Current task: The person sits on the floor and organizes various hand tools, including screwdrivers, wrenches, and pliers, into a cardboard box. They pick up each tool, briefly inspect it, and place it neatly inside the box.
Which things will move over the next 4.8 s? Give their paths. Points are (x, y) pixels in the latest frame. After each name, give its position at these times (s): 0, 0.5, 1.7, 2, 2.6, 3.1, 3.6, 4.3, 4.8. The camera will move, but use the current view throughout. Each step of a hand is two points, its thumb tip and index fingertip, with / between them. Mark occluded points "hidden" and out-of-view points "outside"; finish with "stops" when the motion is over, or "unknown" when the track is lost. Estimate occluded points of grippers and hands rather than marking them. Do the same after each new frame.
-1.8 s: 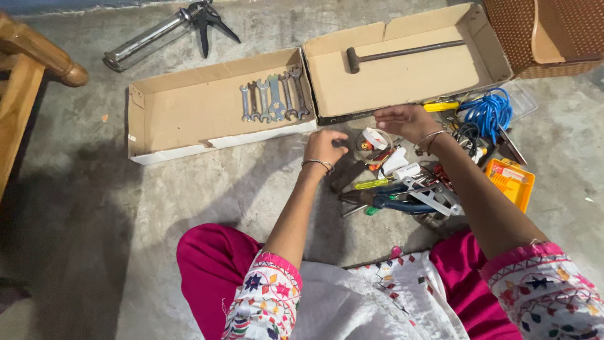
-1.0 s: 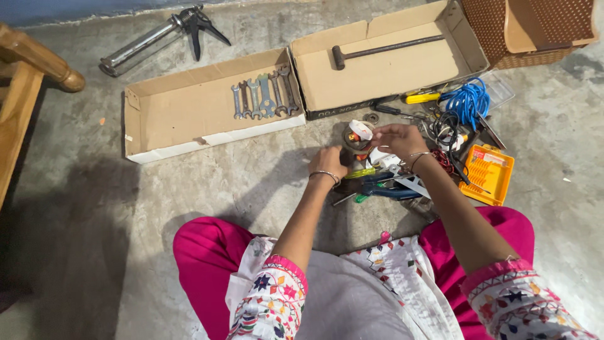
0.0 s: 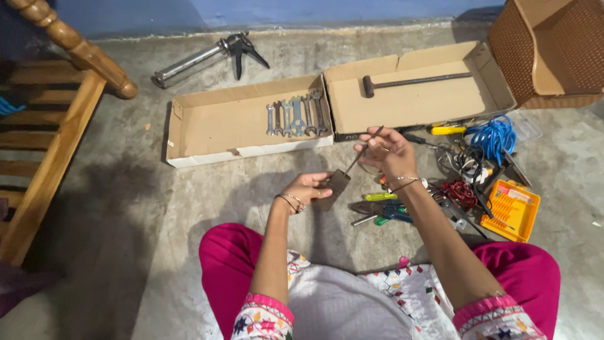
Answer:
screwdriver-like tool with flat dark brown handle: (341, 178) (353, 171) (344, 162) (346, 162) (346, 168) (296, 128) (273, 124) (271, 130) (270, 130)
left hand: (330, 193)/(337, 176) (361, 189)/(353, 165) (311, 156)/(318, 157) (321, 163)/(324, 163) (335, 184)/(338, 172) (293, 136)/(290, 134) (267, 120)/(264, 128) (269, 133)/(261, 137) (263, 133)/(259, 135)
right hand: (371, 140)/(370, 130) (372, 130)/(374, 119) (401, 144)/(406, 139) (402, 117)/(404, 112) (364, 107)/(361, 98) (294, 117)/(291, 117) (271, 115)/(269, 116) (267, 124)/(268, 121) (262, 126)/(269, 118)

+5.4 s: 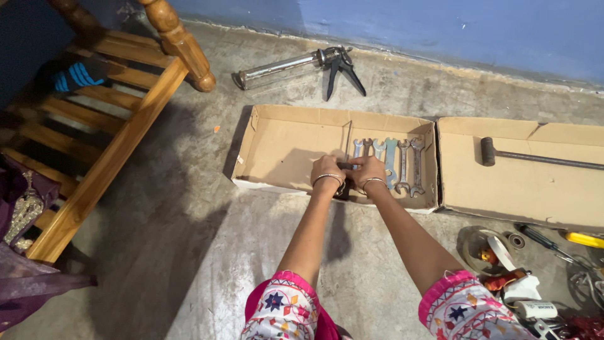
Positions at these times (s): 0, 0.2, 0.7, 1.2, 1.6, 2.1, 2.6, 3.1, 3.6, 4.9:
yellow-green translucent-handled screwdriver: (462, 289) (462, 289) (462, 289) (462, 289) (462, 289) (462, 289) (462, 289) (446, 280) (410, 259) (403, 269)
left hand: (345, 173)/(338, 164) (346, 178)/(345, 156) (361, 173)/(350, 154) (369, 178)/(361, 164) (400, 212)/(397, 195) (437, 271)/(435, 250) (462, 312)/(467, 306) (440, 295)/(450, 292) (407, 279)/(412, 275) (400, 304)/(400, 290)
right hand: (345, 173)/(350, 164) (349, 175)/(351, 164) (367, 177)/(366, 172) (393, 187)/(392, 178) (431, 213)/(431, 205) (484, 276)/(480, 265) (524, 312)/(517, 299) (503, 308)/(497, 295) (465, 339)/(460, 330) outside

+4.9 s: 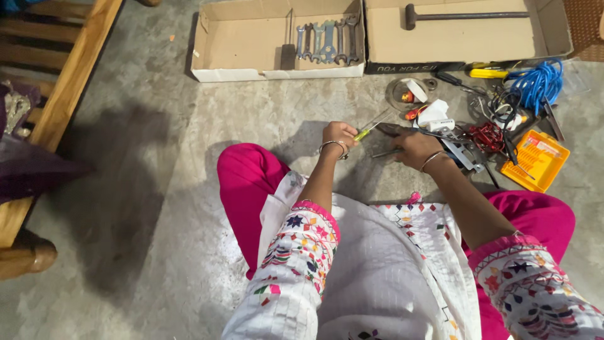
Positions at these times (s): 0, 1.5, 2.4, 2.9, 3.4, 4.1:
yellow-green translucent-handled screwdriver: (363, 133) (345, 70) (347, 61) (339, 56) (346, 43) (345, 46)
left hand: (356, 142)/(355, 133) (325, 75)/(321, 59) (322, 62)/(328, 67) (323, 60)/(329, 64) (248, 5)/outside (251, 24)/outside
right hand: (395, 159)/(393, 148) (395, 48)/(396, 32) (387, 14)/(385, 4) (340, 42)/(340, 20) (340, 41)/(341, 26) (345, 39)/(345, 33)

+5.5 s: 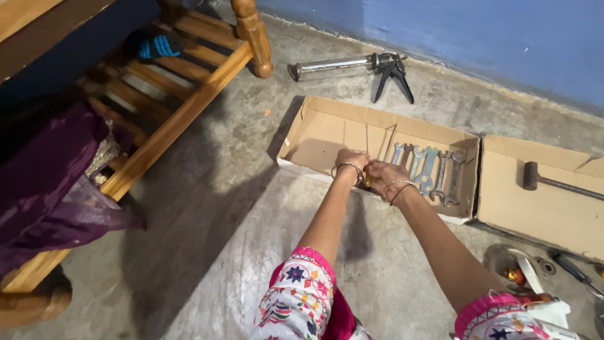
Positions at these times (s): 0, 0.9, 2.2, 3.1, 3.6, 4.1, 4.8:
left hand: (368, 157)/(368, 156) (374, 157)/(373, 157) (368, 155)/(365, 154) (427, 214)/(429, 208) outside outside (440, 335)/(449, 335)
right hand: (371, 167)/(367, 161) (413, 168)/(404, 166) (426, 174)/(421, 173) (507, 256)/(501, 248) (530, 293)/(523, 285) (539, 334)/(531, 327) outside/(507, 334)

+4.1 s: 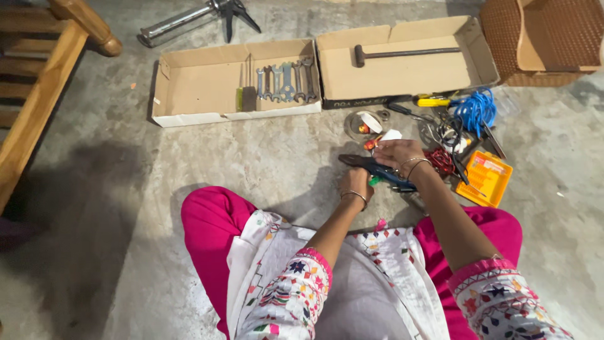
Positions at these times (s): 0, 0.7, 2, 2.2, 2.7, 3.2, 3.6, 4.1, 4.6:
green-handled screwdriver: (375, 180) (351, 186) (321, 129) (322, 125) (325, 103) (317, 106) (312, 108) (310, 105) (307, 103)
left hand: (368, 186)/(368, 180) (335, 184)/(339, 181) (316, 146)/(318, 141) (276, 101)/(289, 97) (275, 97)/(288, 79) (274, 88)/(278, 85) (268, 88)/(271, 85) (264, 88)/(265, 87) (254, 85)/(266, 80)
right hand: (384, 147)/(380, 145) (379, 163)/(373, 161) (325, 130)/(323, 119) (325, 130)/(321, 119) (331, 108)/(324, 99) (324, 112)/(322, 104) (320, 106)/(319, 106) (315, 112)/(317, 108) (318, 96)/(314, 111)

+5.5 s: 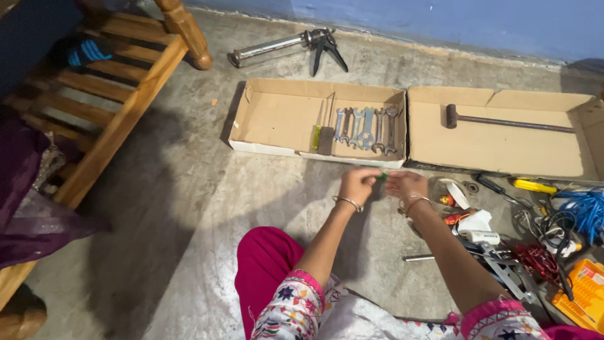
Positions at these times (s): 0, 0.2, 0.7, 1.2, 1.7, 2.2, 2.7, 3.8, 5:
green-handled screwdriver: (381, 177) (373, 172) (374, 176) (374, 180) (369, 173) (348, 164) (329, 148) (311, 139) (314, 137)
left hand: (372, 179)/(378, 169) (384, 192)/(395, 186) (369, 195)/(372, 190) (370, 181)/(375, 170) (354, 163)/(359, 156) (342, 146)/(345, 141) (328, 138)/(330, 137) (311, 134)/(307, 135) (306, 131)/(308, 131)
right hand: (402, 177)/(391, 175) (419, 187)/(409, 187) (409, 201)/(403, 199) (382, 181)/(376, 173) (381, 178)/(375, 174) (356, 167)/(353, 165) (334, 147)/(333, 145) (335, 134)/(331, 136) (339, 136)/(336, 137)

